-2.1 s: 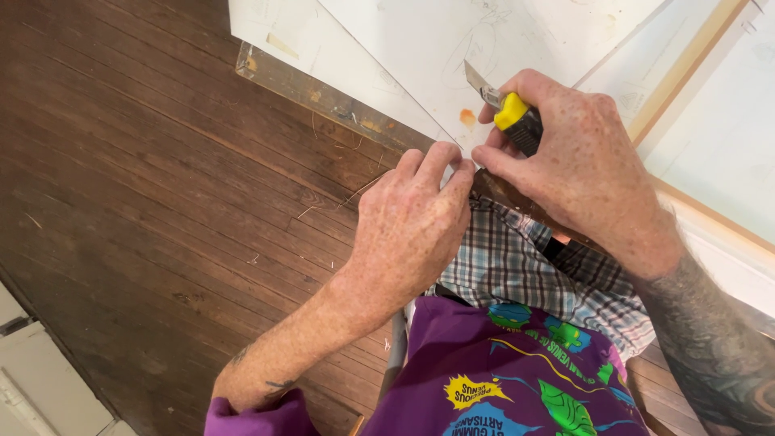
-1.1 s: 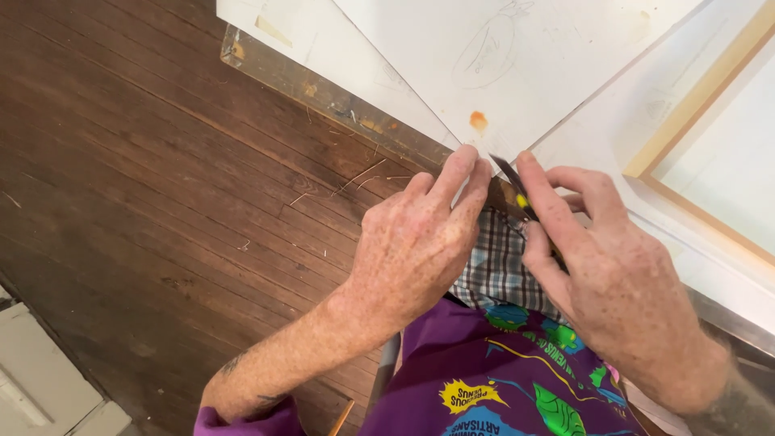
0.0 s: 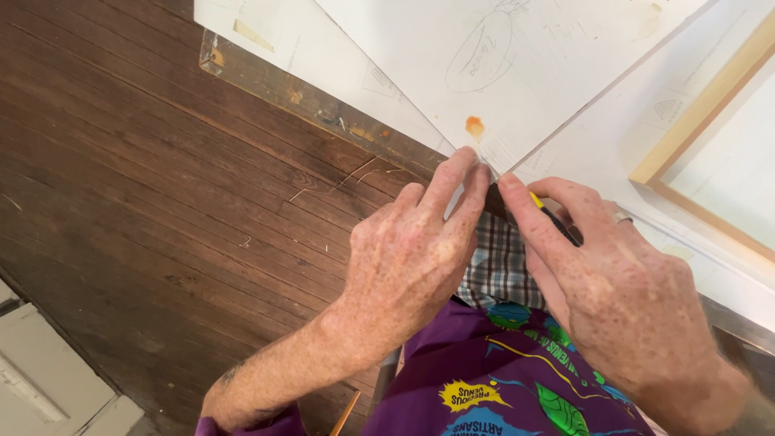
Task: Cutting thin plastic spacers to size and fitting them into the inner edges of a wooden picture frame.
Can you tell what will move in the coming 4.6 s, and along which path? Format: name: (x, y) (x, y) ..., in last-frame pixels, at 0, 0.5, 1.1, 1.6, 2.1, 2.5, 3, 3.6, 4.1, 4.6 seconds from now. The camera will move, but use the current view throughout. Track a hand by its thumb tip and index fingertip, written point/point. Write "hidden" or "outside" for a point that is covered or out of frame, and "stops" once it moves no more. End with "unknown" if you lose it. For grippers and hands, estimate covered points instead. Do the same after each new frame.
yellow and black utility knife: (542, 208) (548, 214) (570, 235) (545, 208) (538, 207) (544, 211) (555, 220) (558, 238) (542, 220) (558, 216)
right hand: (540, 239)/(509, 181) (545, 240)/(515, 187) (563, 247)/(548, 195) (534, 231)/(514, 183) (533, 238)/(506, 179) (535, 246)/(509, 183) (548, 252)/(522, 193) (561, 254)/(545, 202) (552, 242)/(529, 193) (551, 248)/(526, 193)

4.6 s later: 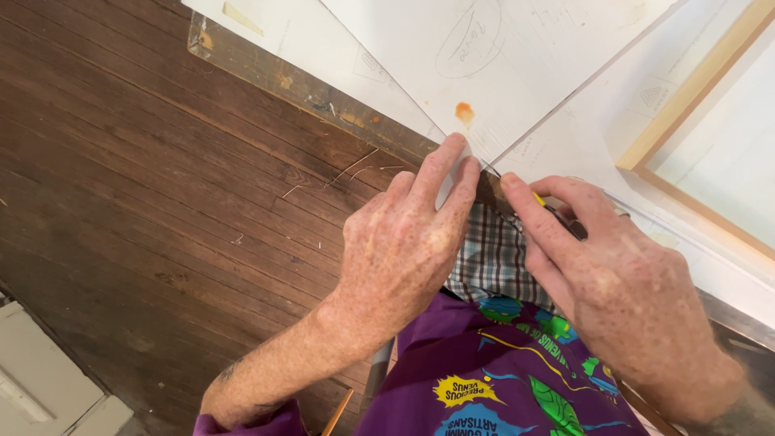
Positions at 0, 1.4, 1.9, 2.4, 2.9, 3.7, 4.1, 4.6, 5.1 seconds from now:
yellow and black utility knife: (542, 203) (547, 229) (534, 199) (528, 198) (532, 205) (546, 214) (547, 212) (568, 246) (541, 125)
left hand: (438, 194)/(468, 163) (442, 193)/(468, 164) (453, 183)/(462, 166) (441, 184)/(462, 163) (434, 188)/(462, 156) (434, 185)/(464, 152) (434, 184)/(465, 155) (468, 182)/(471, 160) (455, 188)/(467, 167)
right hand: (537, 235)/(511, 180) (554, 231)/(533, 183) (527, 217)/(500, 171) (522, 224)/(493, 168) (523, 233)/(497, 176) (538, 241)/(511, 186) (536, 241)/(515, 187) (563, 260)/(563, 191) (504, 146)/(519, 96)

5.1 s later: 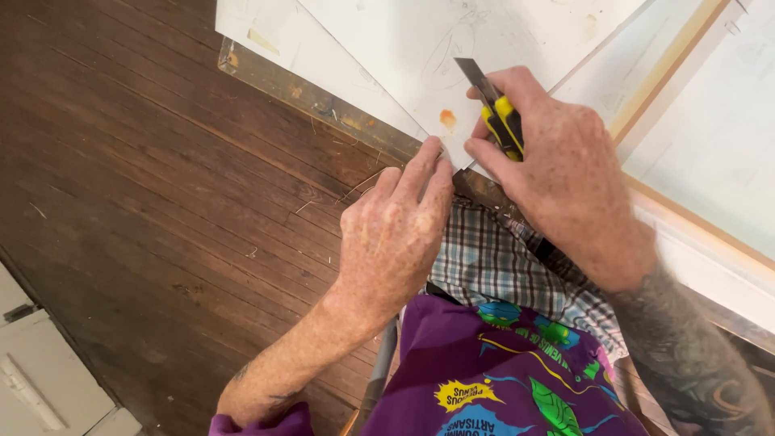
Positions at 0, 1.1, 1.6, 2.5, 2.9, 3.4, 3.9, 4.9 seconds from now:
yellow and black utility knife: (503, 122) (588, 113) outside (604, 265) (518, 231) (513, 225) (513, 225) (505, 214)
small white block: hidden (424, 161) (707, 136) hidden hidden hidden hidden hidden
left hand: (431, 177)/(440, 158) (477, 173)/(484, 140) (727, 178)/(725, 173) (516, 86)/(530, 71) (465, 185)/(461, 167) (456, 173)/(465, 165) (451, 174)/(467, 164) (451, 174)/(456, 150)
right hand: (473, 142)/(482, 98) (528, 144)/(544, 93) (755, 101)/outside (602, 268)/(593, 198) (506, 226)/(493, 172) (498, 218)/(483, 167) (500, 212)/(484, 164) (495, 206)/(476, 154)

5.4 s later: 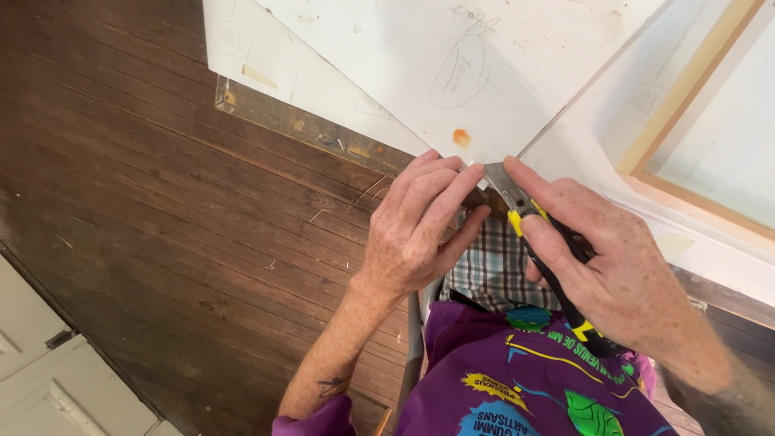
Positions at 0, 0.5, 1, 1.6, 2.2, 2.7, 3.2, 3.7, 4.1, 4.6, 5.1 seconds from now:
yellow and black utility knife: (539, 234) (634, 274) (632, 272) (591, 243) (695, 212) (684, 219) (682, 221) (705, 216) (727, 237) outside outside
thin white plastic spacer: (482, 184) (522, 189) (568, 194) (541, 179) (587, 232) (579, 228) (576, 204) (600, 198) (620, 219) (685, 275) outside
left hand: (483, 200)/(476, 171) (493, 209)/(479, 188) (546, 206)/(543, 194) (520, 186)/(520, 190) (573, 238)/(571, 230) (560, 224)/(558, 222) (534, 204)/(534, 216) (516, 203)/(515, 212) (498, 148)/(483, 156) (508, 153)/(480, 130) outside
right hand: (527, 225)/(500, 165) (630, 268)/(603, 197) (624, 264)/(605, 198) (585, 234)/(564, 166) (598, 217)/(635, 173) (597, 219)/(638, 182) (594, 201)/(671, 180) (626, 190)/(704, 168) (646, 213)/(727, 191) (706, 282)/outside outside

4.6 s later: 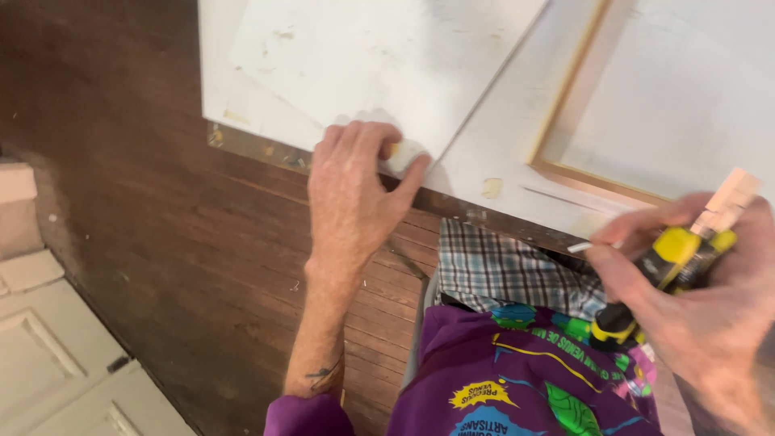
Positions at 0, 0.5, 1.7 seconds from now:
yellow and black utility knife: (673, 257) outside (727, 381)
thin white plastic spacer: (580, 247) outside (759, 314)
left hand: (429, 158)/(402, 141) (707, 281)/(718, 273) (679, 234)/(697, 241)
right hand: (599, 252)/(666, 227) outside outside/(772, 319)

